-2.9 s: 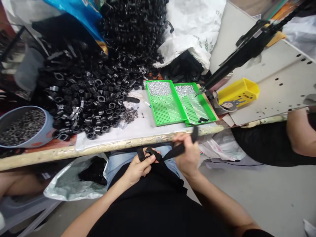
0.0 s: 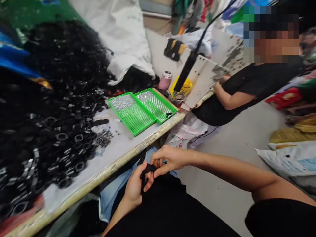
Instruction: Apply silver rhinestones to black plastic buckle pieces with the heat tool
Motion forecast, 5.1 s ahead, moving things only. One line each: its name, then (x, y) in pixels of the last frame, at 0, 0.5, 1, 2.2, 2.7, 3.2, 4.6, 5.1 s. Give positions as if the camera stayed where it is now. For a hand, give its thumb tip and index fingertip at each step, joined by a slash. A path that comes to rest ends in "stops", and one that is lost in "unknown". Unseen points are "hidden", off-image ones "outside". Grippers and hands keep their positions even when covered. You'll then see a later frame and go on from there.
left hand: (146, 158)/(147, 179) (147, 151)/(147, 168) (145, 150)/(148, 163) (155, 154)/(152, 163) (147, 155)/(147, 165) (144, 157)/(144, 168) (159, 161)/(156, 169) (157, 164)/(153, 167)
right hand: (154, 179)/(153, 170) (158, 171)/(152, 161) (152, 156)/(151, 160) (149, 150)/(147, 155) (154, 159)/(153, 155) (164, 168)/(174, 170) (159, 154)/(155, 157) (155, 151)/(153, 154)

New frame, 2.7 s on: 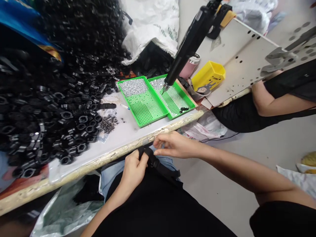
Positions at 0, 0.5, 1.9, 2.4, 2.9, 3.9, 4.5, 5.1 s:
left hand: (148, 153)/(146, 163) (145, 153)/(143, 165) (160, 163)/(156, 169) (157, 164)/(152, 165) (155, 154)/(153, 158) (146, 151)/(144, 166) (149, 151)/(149, 158) (160, 161)/(152, 150)
right hand: (155, 159)/(154, 154) (164, 170)/(175, 175) (162, 156)/(157, 158) (158, 151)/(155, 153) (156, 160)/(154, 153) (162, 180)/(158, 170) (162, 178)/(157, 167) (150, 145)/(142, 147)

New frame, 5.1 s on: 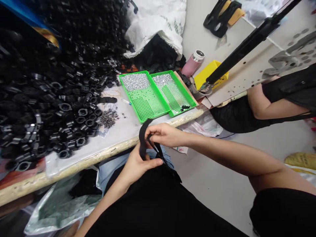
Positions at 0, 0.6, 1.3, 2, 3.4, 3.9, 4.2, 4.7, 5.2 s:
left hand: (162, 157)/(153, 146) (162, 159)/(154, 161) (144, 164)/(142, 159) (152, 172)/(148, 166) (152, 166)/(149, 163) (138, 147)/(143, 158) (147, 151)/(152, 146) (135, 181)/(135, 175) (138, 188)/(133, 179)
right hand: (152, 141)/(144, 143) (159, 147)/(158, 147) (119, 153)/(120, 151) (165, 161)/(160, 165) (185, 161)/(178, 160) (145, 161)/(143, 160) (128, 176)/(137, 172) (138, 170)/(136, 165) (144, 163)/(142, 163)

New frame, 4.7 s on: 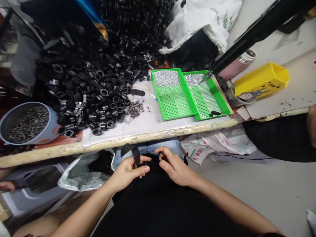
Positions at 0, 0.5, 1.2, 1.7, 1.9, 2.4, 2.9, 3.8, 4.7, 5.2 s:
left hand: (152, 168)/(150, 163) (153, 175)/(148, 167) (157, 174)/(148, 167) (132, 172)/(129, 167) (128, 178)/(122, 182) (163, 169)/(159, 164) (164, 173)/(157, 167) (162, 170)/(158, 166) (181, 164)/(169, 159) (183, 171)/(175, 163)
right hand: (156, 159)/(154, 154) (162, 155)/(160, 154) (159, 155)/(155, 152) (182, 150)/(181, 151) (191, 169)/(191, 172) (169, 159)/(163, 162) (164, 175)/(159, 166) (164, 170)/(160, 165) (177, 160)/(174, 159) (196, 165)/(185, 164)

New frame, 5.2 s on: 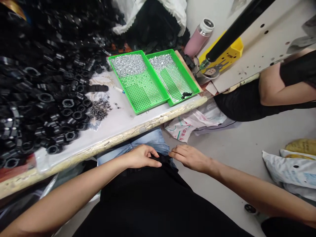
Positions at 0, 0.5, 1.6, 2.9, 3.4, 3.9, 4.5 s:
left hand: (164, 166)/(158, 158) (171, 160)/(165, 155) (163, 162)/(153, 161) unknown
right hand: (177, 154)/(167, 155) (175, 150)/(167, 152) (184, 152)/(179, 154) (183, 178)/(178, 171) unknown

